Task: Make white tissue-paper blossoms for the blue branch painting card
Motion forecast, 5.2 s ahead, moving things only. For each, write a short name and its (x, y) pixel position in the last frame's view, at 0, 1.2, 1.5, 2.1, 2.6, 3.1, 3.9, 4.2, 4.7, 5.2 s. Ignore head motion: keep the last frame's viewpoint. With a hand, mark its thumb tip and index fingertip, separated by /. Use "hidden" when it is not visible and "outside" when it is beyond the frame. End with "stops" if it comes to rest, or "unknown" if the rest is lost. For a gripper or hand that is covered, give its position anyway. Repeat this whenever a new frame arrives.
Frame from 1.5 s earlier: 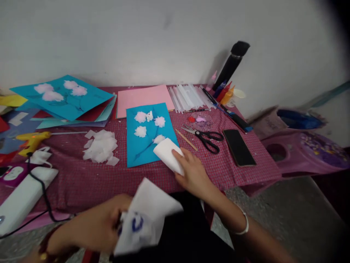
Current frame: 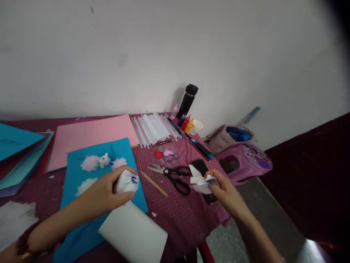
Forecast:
crumpled blue-stained tissue: (127, 183) (79, 132) (70, 123) stops
torn white tissue piece: (201, 181) (189, 153) (188, 158) (182, 161) (190, 157) (147, 185) (71, 232) (77, 216) (72, 234) (74, 241)
clear flower-shaped paint palette: (167, 156) (167, 156) (167, 156) (167, 156) (161, 150) (111, 199) (38, 260) outside outside (45, 262)
right hand: (208, 186)/(204, 180) (193, 154)/(193, 153) (191, 159)/(188, 157) (185, 164)/(178, 161) (193, 157)/(190, 153) (154, 179)/(157, 178) (64, 229)/(90, 217) (72, 214)/(97, 204) (71, 225)/(81, 207) (67, 239)/(78, 215)

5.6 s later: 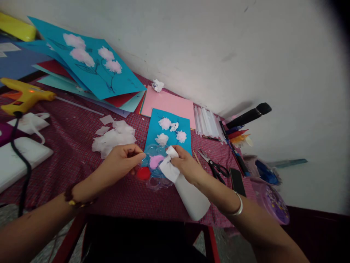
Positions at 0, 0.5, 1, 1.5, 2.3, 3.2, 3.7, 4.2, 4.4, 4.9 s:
torn white tissue piece: (170, 166) (173, 162) (187, 160) (168, 188) (159, 189) (156, 188) (159, 190) (162, 193) (158, 193) (152, 184)
clear flower-shaped paint palette: (156, 166) (158, 167) (154, 168) (140, 178) (138, 184) (140, 184) (140, 184) (140, 183) (141, 184) (144, 193)
left hand: (146, 156)/(144, 161) (148, 157)/(143, 163) (144, 158)/(138, 165) (132, 167)/(127, 174) (129, 170)/(124, 178) (129, 173)/(127, 179) (131, 171)/(129, 176) (130, 171)/(128, 177) (129, 174)/(128, 180) (129, 193)/(124, 203)
right hand: (171, 161)/(167, 153) (173, 157)/(174, 151) (189, 152)/(189, 150) (172, 176)/(166, 177) (158, 178)/(153, 180) (159, 178)/(152, 181) (155, 180)/(154, 189) (164, 182)/(156, 187) (160, 185)/(152, 188) (157, 192)/(149, 189)

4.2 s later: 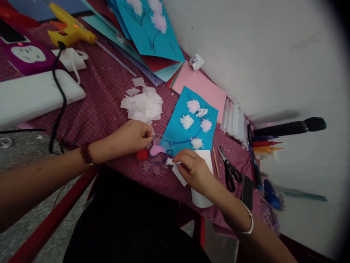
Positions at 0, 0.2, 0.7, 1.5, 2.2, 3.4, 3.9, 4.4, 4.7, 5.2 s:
torn white tissue piece: (177, 170) (173, 169) (167, 159) (176, 164) (175, 165) (176, 171) (174, 171) (171, 170) (170, 174) (176, 169)
clear flower-shaped paint palette: (156, 154) (157, 155) (158, 165) (159, 165) (160, 165) (161, 165) (161, 167) (161, 165) (162, 165) (163, 160)
left hand: (150, 139)/(147, 144) (149, 141)/(146, 146) (145, 158)/(138, 165) (150, 152)/(145, 152) (154, 150)/(150, 153) (155, 150)/(148, 153) (154, 153)/(147, 156) (153, 155)/(148, 157) (153, 157)/(146, 159) (155, 148)/(149, 151)
right hand: (181, 161)/(172, 163) (176, 162)/(168, 163) (170, 168)/(163, 163) (178, 158)/(172, 160) (177, 158)/(166, 157) (177, 163)/(170, 163) (173, 160)/(170, 159) (172, 157)/(169, 157) (171, 157)/(169, 158) (180, 159)/(178, 159)

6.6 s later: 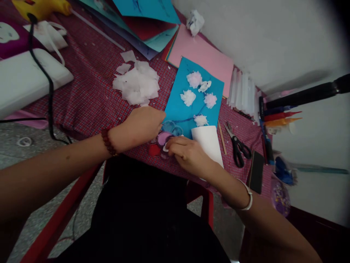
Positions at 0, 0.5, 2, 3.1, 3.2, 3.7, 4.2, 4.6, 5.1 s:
torn white tissue piece: (166, 148) (178, 154) (176, 139) (173, 136) (175, 138) (170, 161) (189, 172) (176, 172) (179, 179)
clear flower-shaped paint palette: (165, 141) (166, 141) (164, 144) (158, 139) (158, 139) (161, 140) (160, 139) (158, 137) (153, 141)
left hand: (160, 124)/(157, 124) (163, 125)/(158, 127) (163, 126)/(158, 129) (159, 120)/(154, 124) (160, 121)/(155, 124) (160, 120)/(156, 124) (157, 121)/(152, 124) (155, 115)/(145, 119) (150, 121)/(139, 123)
right hand: (174, 149)/(168, 159) (186, 154)/(182, 159) (182, 138)/(175, 140) (177, 141)/(171, 142) (180, 139)/(171, 136) (172, 163)/(162, 157) (188, 160)/(188, 155) (182, 155)/(173, 147) (177, 170)/(173, 152)

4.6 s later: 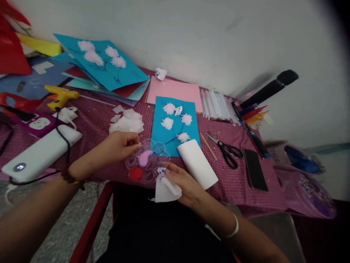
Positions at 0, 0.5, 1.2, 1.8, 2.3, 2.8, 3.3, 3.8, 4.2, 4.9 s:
torn white tissue piece: (166, 187) (170, 193) (160, 172) (171, 177) (164, 176) (180, 168) (164, 167) (165, 172) (169, 169) (159, 163)
clear flower-shaped paint palette: (147, 162) (145, 166) (143, 178) (146, 185) (146, 177) (143, 174) (142, 173) (145, 176) (144, 176) (146, 172)
left hand: (140, 146)/(134, 151) (139, 151)/(132, 155) (139, 157)/(132, 162) (142, 164)/(135, 168) (143, 158)/(135, 162) (139, 156)/(132, 161) (139, 155)/(133, 159) (144, 156)/(137, 161) (143, 158)/(136, 162) (143, 156)/(138, 160)
right hand: (165, 172)/(162, 166) (166, 185)/(163, 170) (167, 159)/(162, 156) (166, 175)/(169, 165) (175, 160)/(162, 163) (178, 166)/(177, 162) (166, 164)/(165, 156) (164, 167)/(162, 160) (165, 166)/(166, 159) (164, 164)/(157, 164)

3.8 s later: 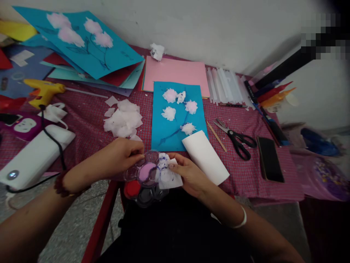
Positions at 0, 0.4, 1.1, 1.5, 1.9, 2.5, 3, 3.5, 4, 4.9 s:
torn white tissue piece: (168, 172) (173, 168) (162, 161) (162, 163) (159, 165) (161, 166) (174, 165) (180, 169) (165, 169) (183, 161)
left hand: (143, 155)/(137, 161) (143, 156)/(136, 162) (144, 154)/(139, 159) (145, 153)/(139, 158) (146, 152)/(142, 156) (147, 154)/(142, 157) (146, 154)/(141, 158) (146, 154)/(141, 158) (146, 154)/(141, 157) (141, 154)/(137, 157)
right hand: (166, 167)/(164, 157) (168, 165)/(169, 156) (167, 161)/(160, 162) (166, 156)/(164, 158) (162, 167)/(158, 160) (166, 163)/(157, 162) (175, 164)/(172, 153) (187, 170)/(175, 169) (172, 169)/(161, 170) (178, 162)/(179, 159)

